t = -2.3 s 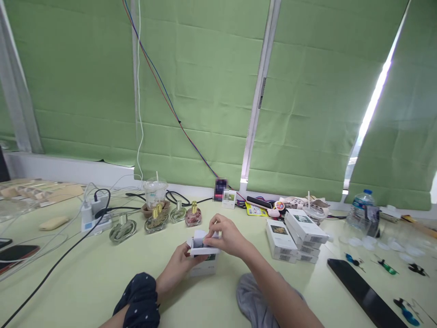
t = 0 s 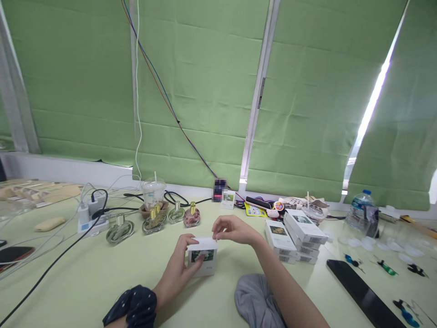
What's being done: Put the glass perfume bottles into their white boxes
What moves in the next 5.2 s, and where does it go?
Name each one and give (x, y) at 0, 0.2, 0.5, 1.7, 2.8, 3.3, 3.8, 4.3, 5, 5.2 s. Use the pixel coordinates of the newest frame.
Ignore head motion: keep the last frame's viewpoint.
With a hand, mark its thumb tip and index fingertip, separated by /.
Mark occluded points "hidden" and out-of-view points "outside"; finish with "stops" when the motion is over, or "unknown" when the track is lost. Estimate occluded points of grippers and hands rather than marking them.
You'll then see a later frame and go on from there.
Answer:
white perfume box with green picture: (202, 258) (202, 258) (202, 258) (203, 256) (203, 255) (202, 257) (201, 258) (201, 257) (205, 250) (209, 244)
left hand: (201, 252)/(197, 246) (202, 253)/(198, 247) (203, 252)/(199, 247) (201, 251)/(199, 238) (201, 249)/(196, 234) (201, 250)/(198, 233) (201, 254)/(199, 237) (200, 252)/(197, 229) (198, 268)/(198, 244) (198, 268)/(198, 246)
right hand: (213, 239)/(214, 235) (212, 231)/(212, 237) (212, 250)/(211, 237) (212, 236)/(211, 237) (211, 235)/(211, 235) (210, 238)/(210, 237) (206, 239)/(209, 240) (206, 266)/(207, 239) (213, 258)/(213, 233) (217, 252)/(217, 228)

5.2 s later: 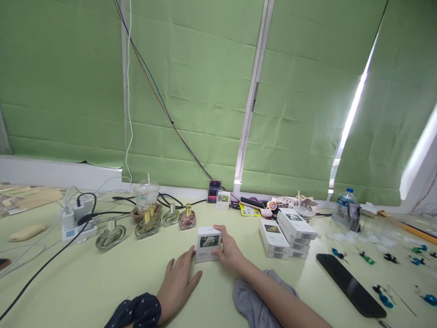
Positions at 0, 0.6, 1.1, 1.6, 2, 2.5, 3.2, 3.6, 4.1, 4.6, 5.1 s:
white perfume box with green picture: (208, 245) (222, 217) (224, 207) (224, 203) stops
white perfume box with yellow picture: (274, 236) (274, 236) (274, 236) (274, 236) (274, 236) (274, 236) (274, 236) (273, 234) (273, 236) (224, 249) (200, 266)
left hand: (196, 270)/(195, 248) (197, 271)/(199, 255) (198, 272)/(202, 261) (197, 272)/(202, 262) (196, 272)/(202, 262) (197, 270)/(202, 261) (197, 270)/(202, 262) (197, 272)/(202, 264) (197, 270)/(202, 262) (194, 256)/(198, 255) (195, 252)/(189, 243)
right hand: (215, 253)/(214, 229) (229, 225)/(227, 208) (230, 214)/(230, 199) (230, 210)/(229, 197) (227, 210)/(229, 196) (227, 221)/(234, 202) (265, 249)/(261, 232) (273, 251)/(265, 235) (275, 250)/(265, 236) (224, 272)/(214, 263) (208, 249)/(211, 238)

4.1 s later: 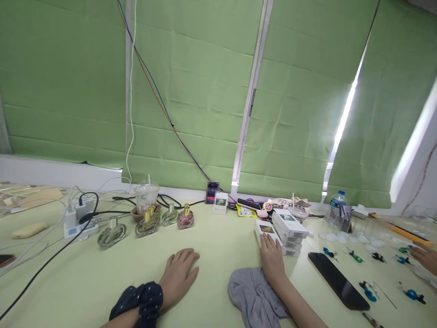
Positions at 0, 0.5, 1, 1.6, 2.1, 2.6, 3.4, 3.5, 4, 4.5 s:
white perfume box with yellow picture: (268, 235) (220, 246) (198, 262) (199, 257) (198, 255) (198, 256) (198, 253) (197, 256) stops
left hand: (195, 267)/(200, 259) (192, 253)/(196, 253) (193, 250)/(187, 242) (196, 253)/(194, 232) (185, 233)/(191, 243) (192, 246)/(194, 233) (197, 255)/(197, 237) (197, 256)/(197, 240) (198, 268)/(198, 241) (197, 253)/(198, 242)
right hand: (269, 249)/(260, 235) (220, 268)/(211, 259) (205, 247)/(209, 237) (209, 256)/(211, 231) (208, 258)/(214, 241) (208, 258)/(213, 245) (211, 256)/(211, 238) (213, 255)/(210, 241) (211, 268)/(198, 262) (214, 264)/(206, 259)

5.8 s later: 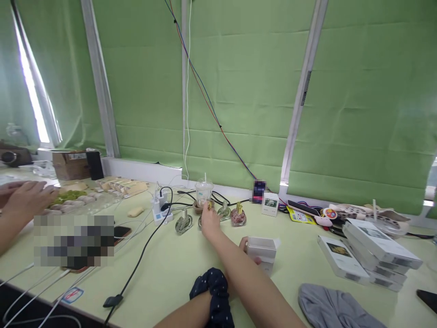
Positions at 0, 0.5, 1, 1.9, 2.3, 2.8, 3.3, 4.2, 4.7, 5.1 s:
glass perfume bottle with gold cap: (207, 219) (206, 216) (219, 217) (265, 232) (263, 232) (262, 234) (262, 238) stops
right hand: (208, 216)/(205, 207) (204, 219)/(199, 211) (217, 214)/(224, 198) (266, 233)/(265, 215) (264, 237)/(264, 217) (265, 241)/(264, 225) (266, 238)/(264, 237) (265, 243)/(263, 245) (269, 251)/(262, 242) (271, 251)/(262, 242)

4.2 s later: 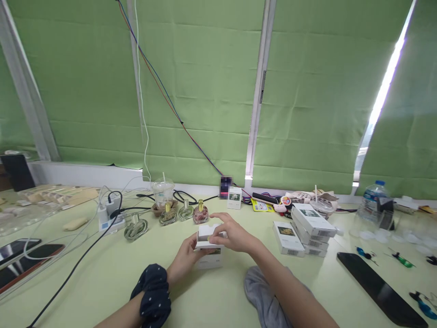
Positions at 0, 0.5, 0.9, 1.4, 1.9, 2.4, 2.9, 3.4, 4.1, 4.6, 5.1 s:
left hand: (214, 248)/(214, 237) (210, 247)/(200, 231) (206, 248)/(202, 237) (206, 249)/(201, 231) (207, 248)/(201, 232) (208, 248)/(203, 232) (207, 247)/(197, 236) (207, 247)/(204, 238) (203, 242)/(204, 240) (204, 242)/(205, 240) (204, 241)/(204, 234)
right hand: (211, 243)/(210, 244) (214, 250)/(210, 242) (216, 250)/(210, 241) (214, 250)/(210, 243) (215, 238)/(209, 231) (220, 231)/(209, 232) (218, 234)/(209, 236) (218, 235)/(208, 238) (217, 234)/(211, 230) (217, 234)/(215, 229) (216, 230)/(216, 231)

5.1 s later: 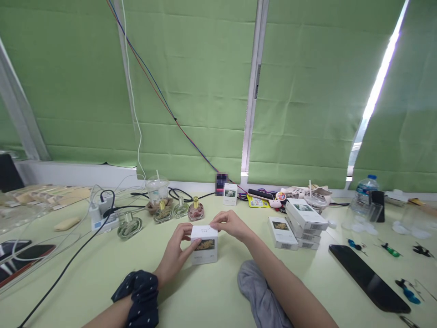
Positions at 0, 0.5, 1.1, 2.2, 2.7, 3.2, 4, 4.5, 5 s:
white perfume box with yellow picture: (204, 246) (205, 247) (205, 245) (227, 205) (229, 197) stops
white perfume box with yellow picture: (282, 232) (282, 232) (282, 232) (282, 232) (282, 232) (282, 232) (280, 232) (230, 238) (219, 243)
left hand: (197, 238)/(198, 231) (198, 239)/(200, 230) (204, 256)/(204, 236) (202, 256)/(203, 239) (202, 259)/(204, 246) (202, 257)/(204, 247) (202, 255)/(205, 246) (203, 255)/(205, 247) (201, 248)/(202, 239)
right hand: (209, 227)/(210, 228) (208, 229)/(209, 229) (208, 241)/(205, 231) (236, 211)/(228, 200) (237, 203)/(230, 193) (236, 203)/(230, 191) (255, 235)/(256, 216) (226, 239)/(224, 218) (216, 248)/(220, 229)

